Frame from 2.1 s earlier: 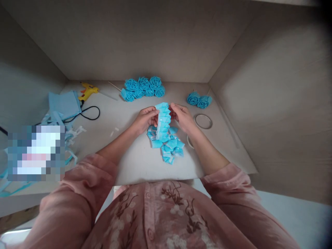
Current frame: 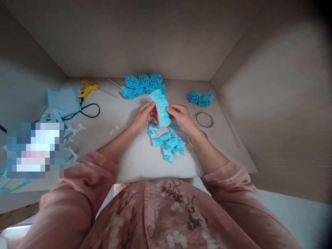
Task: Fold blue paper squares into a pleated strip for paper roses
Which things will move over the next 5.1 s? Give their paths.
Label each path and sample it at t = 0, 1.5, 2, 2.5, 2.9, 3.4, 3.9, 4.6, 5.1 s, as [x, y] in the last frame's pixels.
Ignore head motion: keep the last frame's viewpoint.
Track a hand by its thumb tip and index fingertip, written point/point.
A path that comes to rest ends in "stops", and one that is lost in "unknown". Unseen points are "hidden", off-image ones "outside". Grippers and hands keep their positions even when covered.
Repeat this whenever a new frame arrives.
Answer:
pleated blue paper strip: [161, 107] [160, 104] [162, 106] [162, 103] [161, 102] [161, 100] [158, 105] [159, 112] [160, 118]
left hand: [159, 101]/[157, 108] [159, 104]/[156, 108] [161, 110]/[157, 107] [161, 110]/[157, 107] [160, 106]/[156, 105] [152, 98]/[155, 101] [156, 104]/[150, 97] [153, 97]/[151, 105] [157, 104]/[154, 108]
right hand: [165, 107]/[168, 114] [164, 109]/[164, 108] [164, 109]/[163, 108] [164, 110]/[164, 109] [165, 109]/[163, 105] [163, 112]/[161, 105] [165, 108]/[161, 111] [162, 113]/[161, 114] [170, 102]/[165, 110]

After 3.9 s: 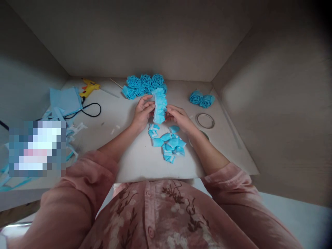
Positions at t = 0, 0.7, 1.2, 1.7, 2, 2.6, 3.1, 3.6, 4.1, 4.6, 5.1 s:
pleated blue paper strip: [160, 105] [161, 112] [161, 118] [162, 121] [163, 121] [163, 121] [164, 123] [164, 126] [164, 122] [165, 117] [164, 115]
left hand: [157, 104]/[151, 97] [154, 97]/[153, 105] [159, 104]/[155, 108] [163, 107]/[158, 111] [163, 107]/[158, 111] [163, 107]/[158, 112] [164, 110]/[158, 113] [166, 113]/[161, 115] [164, 109]/[157, 112] [159, 100]/[159, 109] [163, 107]/[157, 111]
right hand: [166, 108]/[163, 111] [163, 113]/[162, 114] [171, 103]/[166, 110] [168, 109]/[170, 113] [169, 107]/[170, 112] [168, 107]/[170, 113] [169, 105]/[171, 113] [166, 108]/[170, 114] [170, 104]/[172, 113] [168, 107]/[170, 113] [170, 104]/[171, 113]

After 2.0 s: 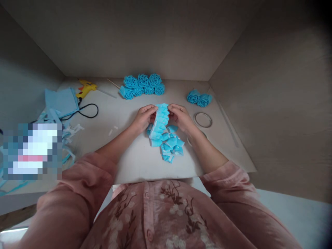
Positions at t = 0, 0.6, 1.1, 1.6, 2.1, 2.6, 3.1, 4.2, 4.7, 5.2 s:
pleated blue paper strip: [161, 121] [161, 121] [162, 123] [163, 126] [162, 122] [163, 117] [162, 115] [162, 113] [161, 109] [160, 106]
left hand: [161, 107]/[156, 111] [161, 107]/[156, 112] [162, 110]/[156, 113] [164, 113]/[159, 115] [162, 109]/[155, 112] [156, 100]/[157, 109] [161, 107]/[155, 111] [161, 109]/[155, 112] [156, 100]/[157, 109] [159, 104]/[154, 110]

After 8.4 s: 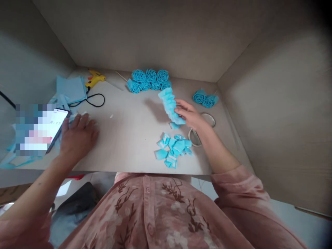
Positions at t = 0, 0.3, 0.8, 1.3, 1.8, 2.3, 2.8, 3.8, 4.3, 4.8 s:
pleated blue paper strip: [170, 105] [169, 99] [167, 108] [165, 111] [168, 110] [159, 111] [164, 97] [157, 107] stops
left hand: [99, 131]/[103, 122] [129, 123]/[134, 113] [154, 96]/[162, 105] [161, 111]/[159, 106] [144, 102]/[143, 91] [146, 102]/[145, 93] [146, 100]/[144, 91] [144, 97]/[142, 91] [156, 117]/[163, 116] [155, 120]/[162, 121]
right hand: [174, 110]/[170, 102] [172, 107]/[168, 97] [170, 107]/[169, 101] [170, 109]/[167, 106] [175, 103]/[172, 100] [162, 117]/[162, 111] [174, 98]/[175, 102] [174, 108]/[170, 111] [175, 113]/[169, 112] [173, 116]/[165, 115]

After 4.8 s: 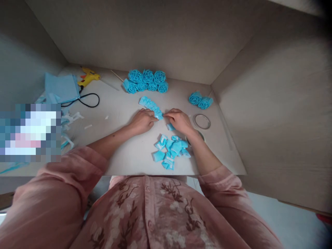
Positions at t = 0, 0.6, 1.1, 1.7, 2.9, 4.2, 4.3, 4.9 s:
folded blue paper petal: [171, 127] [171, 127] [171, 127] [167, 111] [168, 107] [160, 113] [160, 113] [162, 111]
left hand: [151, 121]/[158, 122] [150, 119]/[156, 121] [152, 116]/[153, 116] [151, 111]/[151, 109] [149, 105]/[153, 110] [160, 114]/[153, 117] [161, 113]/[154, 117] [159, 115]/[159, 115]
right hand: [170, 117]/[162, 116] [173, 114]/[166, 113] [177, 131]/[173, 128] [168, 112]/[169, 112] [170, 108]/[170, 110] [161, 116]/[163, 120] stops

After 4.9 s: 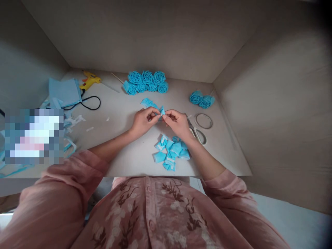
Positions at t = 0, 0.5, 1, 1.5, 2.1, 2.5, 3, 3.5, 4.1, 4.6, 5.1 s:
folded blue paper petal: [162, 111] [162, 113] [162, 114] [162, 115] [162, 114] [174, 101] [164, 107] [163, 108] [162, 115] stops
white tape backing strip: hidden hidden hidden hidden hidden [143, 112] hidden hidden [113, 132] stops
left hand: [159, 115]/[159, 115] [158, 117]/[159, 117] [159, 117]/[159, 117] [157, 118]/[159, 118] [158, 115]/[158, 117] [142, 108]/[138, 114] [126, 120]/[128, 110] [161, 107]/[157, 110] [158, 109]/[155, 111] [159, 114]/[160, 115] [159, 115]/[159, 116]
right hand: [163, 116]/[163, 118] [163, 117]/[161, 120] [163, 118]/[160, 120] [163, 118]/[161, 120] [163, 118]/[162, 119] [177, 105]/[176, 108] [169, 112]/[168, 114] [168, 112]/[164, 115] [167, 113]/[165, 115] [165, 115]/[163, 116] [165, 116]/[162, 117]

